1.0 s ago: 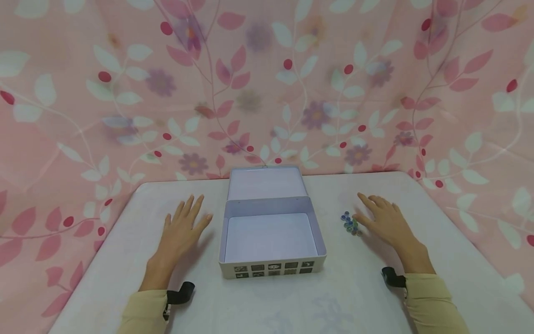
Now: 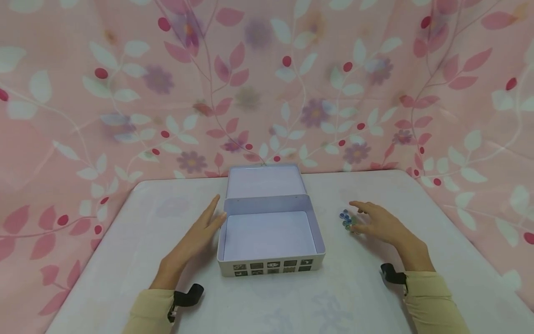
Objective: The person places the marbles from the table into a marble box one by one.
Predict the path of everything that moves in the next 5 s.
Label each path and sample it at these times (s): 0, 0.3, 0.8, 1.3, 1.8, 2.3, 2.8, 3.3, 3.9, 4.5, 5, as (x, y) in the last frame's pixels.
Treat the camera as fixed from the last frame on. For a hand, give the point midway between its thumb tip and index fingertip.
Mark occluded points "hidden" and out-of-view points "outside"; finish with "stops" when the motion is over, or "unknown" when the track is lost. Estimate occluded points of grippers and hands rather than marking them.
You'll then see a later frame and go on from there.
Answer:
dark glass marble: hidden hidden (357, 227) (357, 226) (358, 226) (358, 224) (353, 220) (346, 216) (332, 214) (316, 214) (300, 220)
right hand: (350, 218) (351, 222) (355, 228) (355, 232) (357, 231) (359, 228) (353, 223) (345, 218) (330, 216) (313, 216) (299, 225)

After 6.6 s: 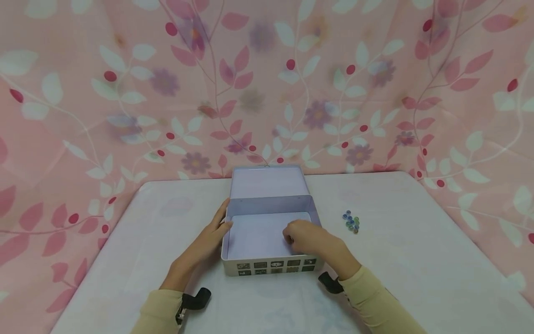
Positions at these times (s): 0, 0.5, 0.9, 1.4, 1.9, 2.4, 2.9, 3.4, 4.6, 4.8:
right hand: (291, 247) (291, 245) (291, 239) (303, 220) (320, 205) (333, 204) (345, 205) (353, 210) (357, 218) (358, 219)

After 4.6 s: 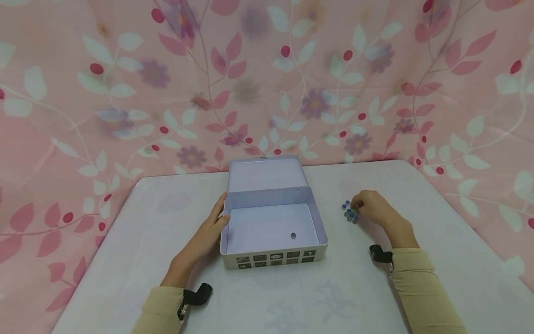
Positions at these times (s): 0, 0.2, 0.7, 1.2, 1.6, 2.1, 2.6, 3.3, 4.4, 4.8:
green glass marble: (355, 209) (356, 208) (356, 204) (351, 201) (344, 199) (338, 200) (325, 200) (306, 205) (289, 220) (286, 224)
right hand: (356, 209) (357, 210) (356, 207) (351, 204) (345, 202) (338, 203) (323, 203) (304, 211) (287, 225) (285, 229)

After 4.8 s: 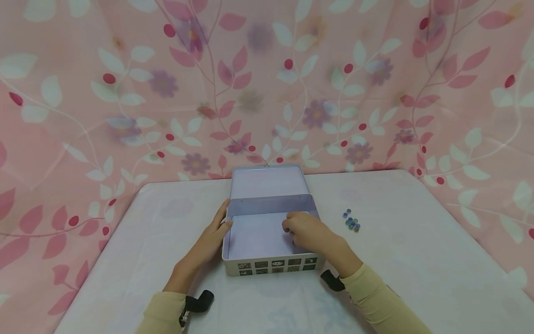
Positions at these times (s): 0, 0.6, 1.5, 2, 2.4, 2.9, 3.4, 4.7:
green glass marble: (288, 230) (287, 232) (295, 236) (300, 238) stops
right hand: (287, 235) (287, 236) (293, 226) (301, 217) (316, 206) (331, 205) (339, 209) (347, 216)

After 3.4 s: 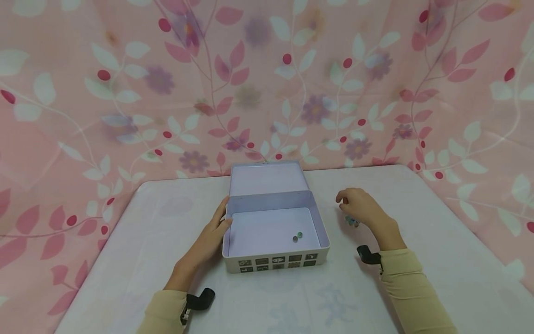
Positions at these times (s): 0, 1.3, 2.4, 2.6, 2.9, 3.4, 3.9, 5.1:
blue glass marble: hidden (347, 211) (341, 205) (336, 201) (327, 201) (310, 208) (297, 218) (286, 227)
right hand: (338, 205) (347, 212) (340, 206) (336, 204) (327, 204) (308, 212) (295, 223) (285, 232)

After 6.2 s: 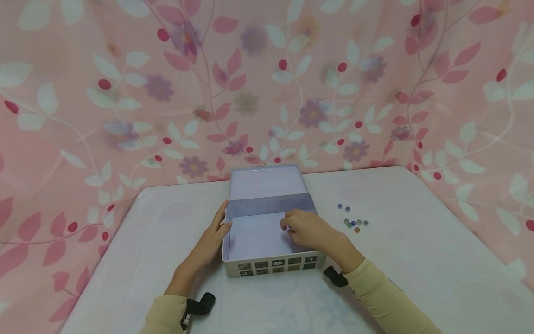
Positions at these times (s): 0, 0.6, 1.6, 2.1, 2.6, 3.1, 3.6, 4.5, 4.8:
right hand: (285, 233) (293, 221) (320, 202) (332, 203) (340, 202) (344, 205) (348, 211) (348, 210) (347, 206)

